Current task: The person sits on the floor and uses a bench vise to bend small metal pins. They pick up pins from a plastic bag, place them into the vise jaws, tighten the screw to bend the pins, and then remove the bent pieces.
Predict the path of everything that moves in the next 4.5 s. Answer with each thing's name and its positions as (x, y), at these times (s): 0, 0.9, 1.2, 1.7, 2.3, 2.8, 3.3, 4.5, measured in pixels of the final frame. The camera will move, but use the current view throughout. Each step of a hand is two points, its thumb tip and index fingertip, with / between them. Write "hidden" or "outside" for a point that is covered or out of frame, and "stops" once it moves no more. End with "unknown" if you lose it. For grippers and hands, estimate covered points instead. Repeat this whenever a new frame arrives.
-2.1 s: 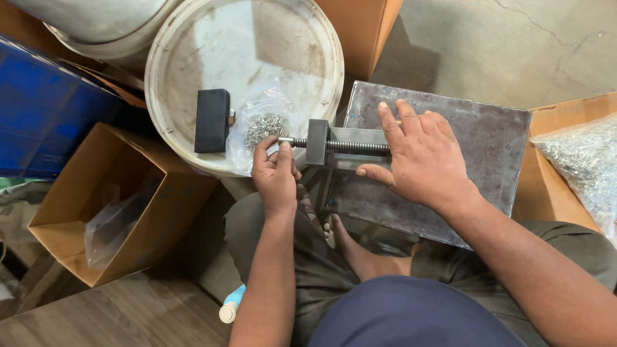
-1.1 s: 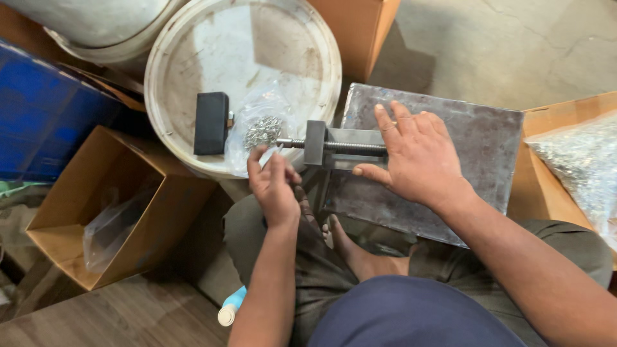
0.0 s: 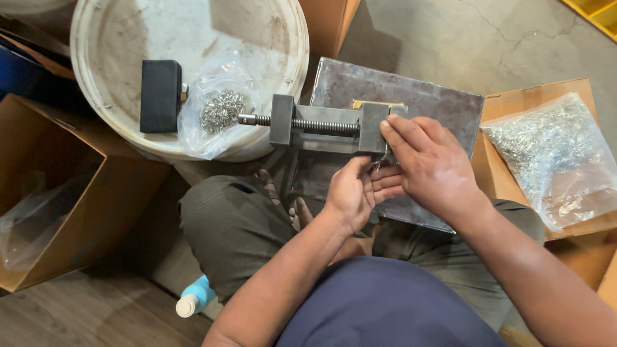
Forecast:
steel bench vise with screw: (334, 128) (334, 128) (334, 128) (334, 128) (334, 128) (334, 128) (334, 128) (354, 126)
small bunch of bent metal pins: (383, 157) (378, 167) (378, 171) (387, 168) hidden hidden hidden hidden
left hand: (365, 155)/(392, 158) (373, 156)/(387, 161) (380, 158)/(389, 162) (388, 168)/(394, 176) (234, 128)/(242, 135) (207, 96)/(211, 109) (228, 94)/(227, 105) (251, 141)/(242, 107)
right hand: (398, 167)/(386, 123) (428, 198)/(428, 183) (423, 199)/(423, 182) (434, 203)/(434, 187) (435, 201)/(437, 190) (432, 204)/(434, 194) (432, 204)/(432, 192) (421, 203)/(423, 186)

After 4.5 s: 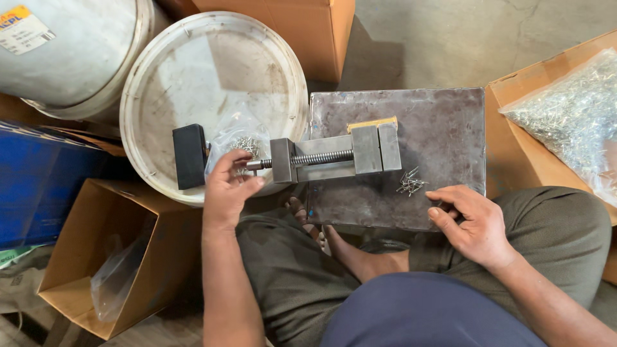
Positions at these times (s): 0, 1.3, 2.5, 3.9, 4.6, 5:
left hand: (260, 181)/(248, 154) (238, 157)/(226, 146) (202, 115)/(201, 117) (394, 209)/(387, 185) (413, 195)/(410, 189) (416, 197)/(413, 196)
right hand: (432, 211)/(431, 194) (407, 200)/(409, 177) (421, 171)/(417, 155) (421, 183)/(424, 178) (422, 187)/(419, 183) (432, 179)/(423, 168)

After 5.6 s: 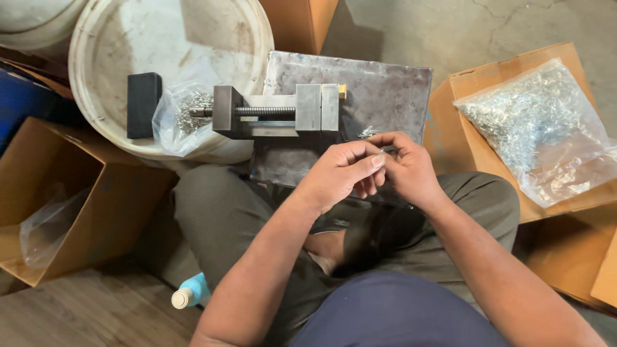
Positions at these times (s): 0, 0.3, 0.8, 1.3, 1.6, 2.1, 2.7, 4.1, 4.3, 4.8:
steel bench vise with screw: (273, 111) (273, 111) (273, 111) (273, 111) (273, 111) (273, 111) (273, 111) (285, 110) stops
small metal pin: (373, 152) (371, 158) (370, 161) (321, 93) (318, 90) (326, 92) (335, 94) stops
left hand: (373, 158)/(378, 168) (363, 161)/(364, 169) (359, 161)/(359, 169) (349, 152)/(364, 158) (347, 150)/(363, 155) (347, 154)/(357, 159) (258, 179)/(285, 168) (217, 102)/(209, 94) (211, 100)/(211, 96) (213, 101)/(216, 99)
right hand: (378, 153)/(373, 143) (379, 162)/(373, 155) (369, 162)/(369, 157) (317, 89)/(317, 82) (314, 94)/(312, 86) (373, 120)/(372, 113) (365, 154)/(368, 144) (368, 156)/(375, 152) stops

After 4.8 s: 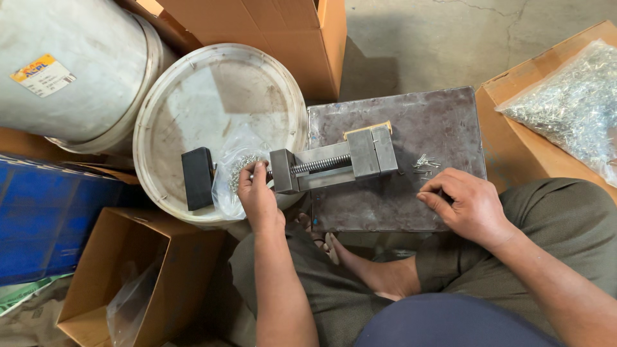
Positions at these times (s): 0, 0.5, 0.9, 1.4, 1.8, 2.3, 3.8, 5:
small metal pin: hidden hidden (424, 194) (408, 202) (390, 200) hidden hidden hidden
left hand: (259, 164)/(262, 162) (247, 168)/(239, 170) (417, 205)/(418, 189) (404, 201)/(405, 211) (386, 200)/(387, 210) (381, 191)/(393, 203) (387, 203)/(385, 211) (401, 207)/(384, 189)
right hand: (419, 196)/(426, 192) (431, 188)/(435, 186) (444, 185)/(434, 193) (417, 211)/(415, 201) (396, 204)/(392, 194) (390, 170)/(393, 164) (404, 192)/(397, 179) (405, 233)/(401, 221)

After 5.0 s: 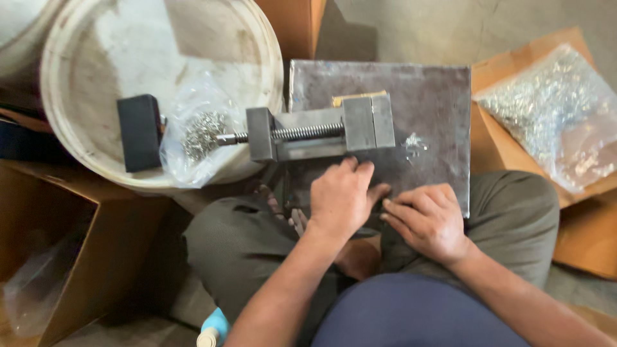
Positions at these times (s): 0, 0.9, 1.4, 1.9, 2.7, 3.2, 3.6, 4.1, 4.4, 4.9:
small metal pin: hidden hidden (380, 209) (384, 210) (394, 170) (371, 120) (368, 122) (377, 117) stops
left hand: (385, 188)/(369, 168) (381, 190)/(365, 168) (383, 197)/(366, 167) (379, 199)/(373, 171) (386, 183)/(392, 194) (389, 185)/(394, 183) (390, 185)/(395, 183) (383, 175)/(392, 174) (388, 177)/(396, 173) (418, 183)/(408, 162)
right hand: (386, 216)/(386, 203) (380, 213)/(378, 206) (385, 216)/(381, 209) (386, 215)/(387, 211) (402, 171)/(405, 165) (376, 120)/(377, 115) (373, 123)/(371, 114) (426, 147)/(424, 137) (410, 156)/(412, 146) (423, 154)/(425, 147)

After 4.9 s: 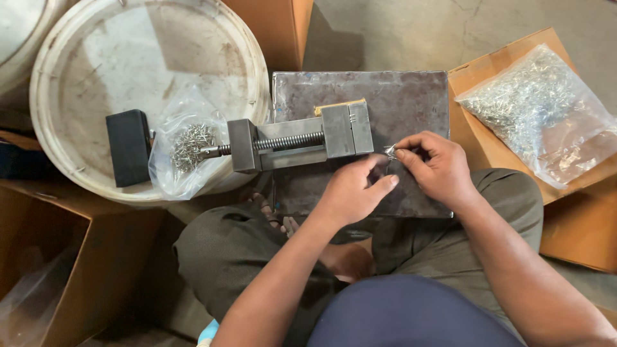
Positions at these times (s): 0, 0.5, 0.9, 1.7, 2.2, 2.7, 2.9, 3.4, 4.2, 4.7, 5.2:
small metal pin: (392, 151) (393, 162) (393, 157) (351, 112) stops
small metal pin: hidden hidden hidden hidden hidden (390, 148) (390, 148) (400, 164) (376, 118) (351, 111) (350, 107)
right hand: (400, 153)/(401, 146) (402, 163)/(397, 161) (399, 160)/(397, 153) (356, 112)/(356, 104) (388, 119)/(384, 108) (401, 153)/(401, 144) (398, 151)/(399, 145) (407, 167)/(403, 166) (382, 122)/(385, 117) (353, 113)/(355, 107) (402, 126)/(401, 118)

